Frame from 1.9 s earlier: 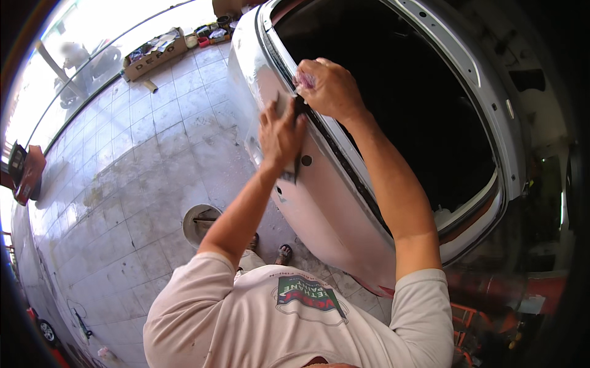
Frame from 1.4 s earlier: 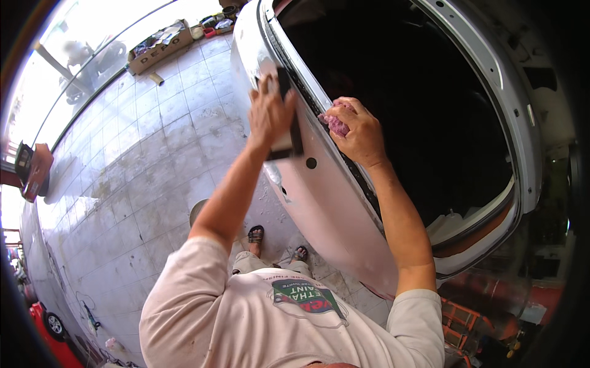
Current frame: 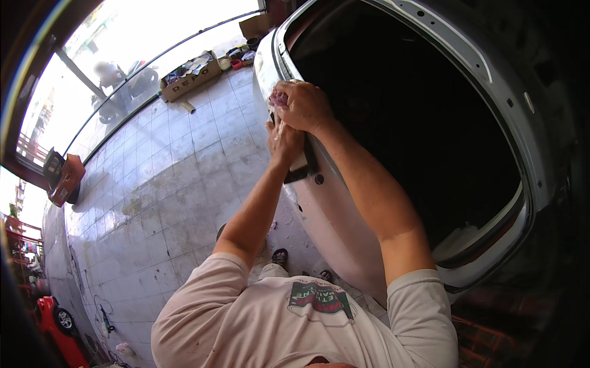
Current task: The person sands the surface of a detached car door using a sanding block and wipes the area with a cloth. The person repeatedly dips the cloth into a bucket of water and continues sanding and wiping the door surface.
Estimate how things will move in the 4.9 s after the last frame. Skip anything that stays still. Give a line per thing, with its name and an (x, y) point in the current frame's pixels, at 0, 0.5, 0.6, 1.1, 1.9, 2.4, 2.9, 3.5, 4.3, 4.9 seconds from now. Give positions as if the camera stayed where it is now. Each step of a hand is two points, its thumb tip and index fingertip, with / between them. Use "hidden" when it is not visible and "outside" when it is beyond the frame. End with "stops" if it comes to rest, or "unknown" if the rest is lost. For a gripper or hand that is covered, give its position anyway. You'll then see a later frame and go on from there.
sanding block wrapped in black sandpaper: (291, 144) (271, 118) (274, 128) (291, 144) (280, 114) (283, 118) (292, 135) (303, 182) (290, 135) (308, 176)
pink cloth: (279, 99) (326, 160) (326, 158) (331, 156) (335, 154) (336, 153) (346, 152) (343, 155) (343, 153) (349, 153)
left hand: (303, 123)/(295, 112) (274, 93)/(264, 85) (278, 101)/(265, 93) (300, 120)/(287, 107) (280, 95)/(266, 91) (280, 93)/(267, 91) (305, 117)/(290, 102) (314, 169)/(302, 145) (292, 113)/(276, 104) (316, 162)/(303, 140)
right hand: (276, 104)/(279, 94) (321, 168)/(319, 157) (319, 169)/(317, 159) (326, 162)/(326, 151) (327, 161)/(325, 153) (328, 159)/(327, 150) (336, 158)/(335, 147) (335, 156)/(334, 147) (336, 158)/(333, 149) (342, 157)/(338, 148)

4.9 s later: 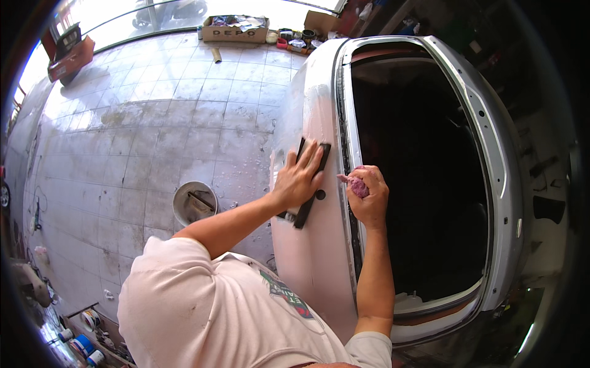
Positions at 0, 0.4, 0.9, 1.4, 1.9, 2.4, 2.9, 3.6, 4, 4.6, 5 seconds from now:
sanding block wrapped in black sandpaper: (305, 182) (304, 160) (311, 152) (311, 153) (314, 165) (318, 173) (307, 181) (291, 113) (300, 143) (289, 104) (294, 121)
pink cloth: (359, 185) (357, 185) (353, 182) (350, 180) (353, 184) (353, 182) (350, 183) (346, 181) (354, 186) stops
left hand: (320, 174)/(319, 148) (325, 153)/(312, 125) (331, 138)/(321, 114) (325, 141)/(321, 117) (330, 151)/(322, 125) (334, 161)/(327, 134) (322, 172)/(318, 143) (303, 94)/(292, 82) (313, 124)/(302, 107) (297, 87)/(296, 87) (303, 102)/(293, 91)
right hand: (350, 185)/(353, 175) (348, 185)/(352, 177) (342, 181)/(348, 174) (339, 179)/(347, 171) (346, 182)/(351, 174) (341, 181)/(348, 172) (340, 181)/(345, 173) (335, 181)/(339, 173) (345, 183)/(349, 175) stops

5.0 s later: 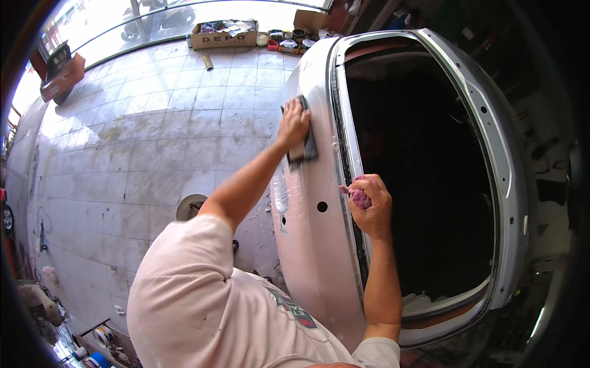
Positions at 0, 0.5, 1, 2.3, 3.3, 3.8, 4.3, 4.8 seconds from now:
sanding block wrapped in black sandpaper: (299, 130) (300, 121) (308, 139) (322, 151) (299, 124) (290, 111) (291, 107) (295, 117)
pink cloth: (361, 195) (363, 196) (362, 195) (367, 208) (344, 206) (340, 205) (338, 206) (347, 208)
left hand: (307, 110)/(296, 99) (309, 105)/(301, 95) (325, 125)/(319, 102) (338, 137)/(331, 114) (316, 112)/(310, 91) (305, 95)/(297, 82) (306, 93)/(296, 80) (310, 106)/(307, 85)
right hand: (351, 195)/(354, 187) (354, 197)/(356, 187) (353, 195)/(356, 187) (359, 208)/(366, 198) (330, 213)/(337, 199) (327, 214)/(334, 200) (326, 213)/(331, 197) (334, 212)/(340, 202)

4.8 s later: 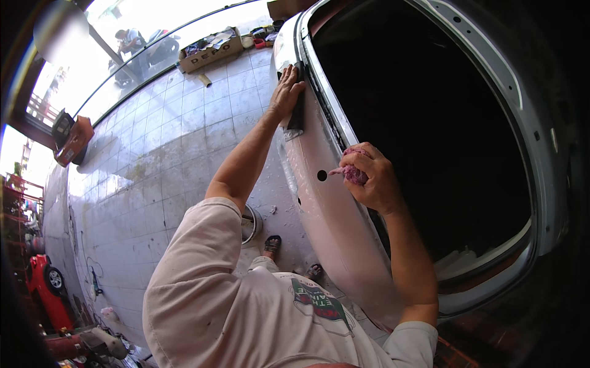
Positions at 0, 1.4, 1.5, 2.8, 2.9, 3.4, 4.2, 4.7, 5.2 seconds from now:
sanding block wrapped in black sandpaper: (293, 98) (305, 108) (308, 109) (313, 115) (302, 97) (304, 95) (334, 167) (330, 174) (317, 135)
pink cloth: (355, 169) (372, 165) (372, 165) (372, 169) (367, 166) (363, 165) (380, 155) (374, 150) (374, 152)
left hand: (302, 84)/(295, 66) (317, 99)/(302, 85) (316, 99)/(301, 86) (321, 104)/(311, 83) (308, 85)/(297, 71) (310, 80)/(297, 69) (344, 145)/(332, 119) (332, 152)/(315, 131) (320, 118)/(306, 102)
right hand: (343, 176)/(344, 164) (369, 167)/(364, 157) (369, 167)/(364, 158) (363, 172)/(362, 161) (358, 170)/(356, 160) (354, 170)/(355, 159) (371, 157)/(372, 146) (359, 153)/(362, 144) (365, 156)/(366, 146)

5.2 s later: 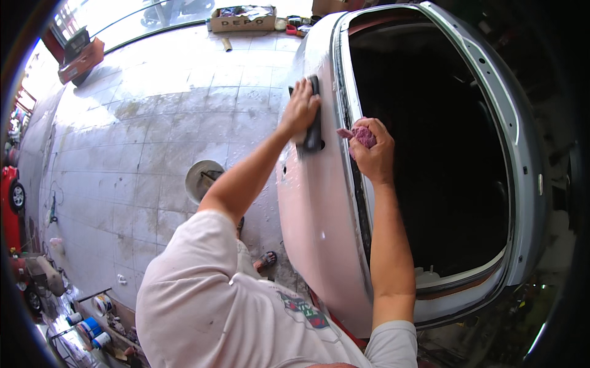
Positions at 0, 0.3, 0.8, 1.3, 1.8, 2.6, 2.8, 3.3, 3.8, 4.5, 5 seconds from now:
sanding block wrapped in black sandpaper: (308, 114) (320, 153) (319, 165) (320, 154) (320, 116) (172, 180) (168, 193) (180, 250) (177, 275) (171, 238) (162, 240)
pink cloth: (363, 135) (371, 139) (369, 140) (370, 141) (369, 142) (182, 181) (198, 192) (225, 198) (229, 190) (336, 130) (332, 62)
left hand: (317, 98)/(307, 82) (332, 133)/(319, 109) (333, 143)/(321, 117) (328, 133)/(317, 109) (325, 103)/(315, 78) (173, 170)/(177, 166) (163, 185)/(178, 182) (180, 246)/(185, 246) (179, 272)/(179, 273) (175, 232)/(175, 233) (166, 235)/(164, 236)
right hand: (353, 137)/(357, 127) (361, 140)/(364, 131) (362, 140)/(365, 130) (363, 142)/(364, 132) (363, 139)/(362, 125) (174, 190)/(178, 180) (192, 199)/(196, 191) (221, 203)/(227, 190) (225, 193)/(229, 193) (323, 147)/(338, 113) (324, 77)/(326, 64)

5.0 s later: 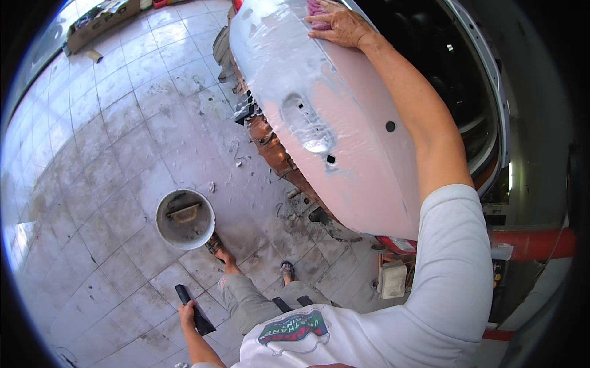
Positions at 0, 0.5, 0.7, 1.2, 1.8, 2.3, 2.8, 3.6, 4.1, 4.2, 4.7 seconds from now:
sanding block wrapped in black sandpaper: (195, 310) (208, 302) (228, 315) (254, 311) (373, 219) (408, 199) (399, 198) (413, 234) stops
pink cloth: (319, 15) (394, 166) (410, 211) (445, 220) (430, 211) (447, 208) (447, 207) (437, 210) stops
left hand: (194, 303)/(192, 304) (208, 294)/(205, 294) (226, 305)/(222, 306) (248, 302)/(250, 303) (391, 214)/(364, 190) (419, 182)/(420, 166) (415, 183)/(407, 165) (416, 220)/(413, 213) (419, 221)/(416, 214) (415, 217)/(412, 209) (416, 218)/(419, 212)
right hand: (312, 34)/(308, 18) (388, 179)/(385, 174) (407, 221)/(405, 217) (438, 229)/(445, 216) (428, 218)/(434, 209) (445, 215)/(451, 202) (446, 207)/(451, 201) (440, 215)/(436, 201) stops

